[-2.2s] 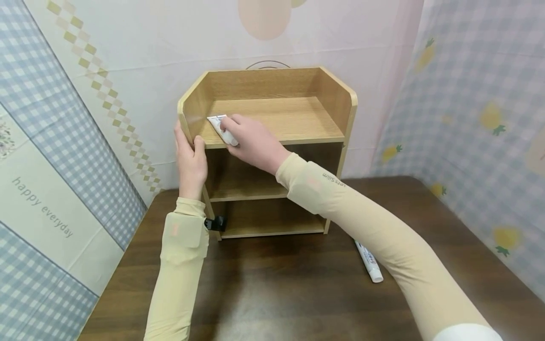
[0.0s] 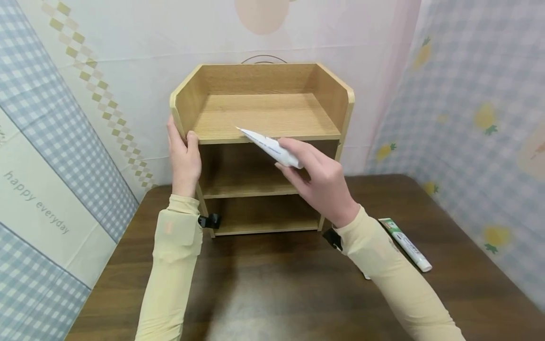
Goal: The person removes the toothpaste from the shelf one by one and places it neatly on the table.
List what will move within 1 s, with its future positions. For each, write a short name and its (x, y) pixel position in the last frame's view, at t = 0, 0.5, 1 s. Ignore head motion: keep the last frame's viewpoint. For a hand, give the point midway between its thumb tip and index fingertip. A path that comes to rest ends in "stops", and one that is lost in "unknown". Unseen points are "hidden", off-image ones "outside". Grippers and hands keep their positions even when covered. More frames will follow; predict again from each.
white toothpaste tube with blue lettering: (272, 149) (285, 159) (302, 175)
right hand: (282, 155) (299, 169) (317, 188)

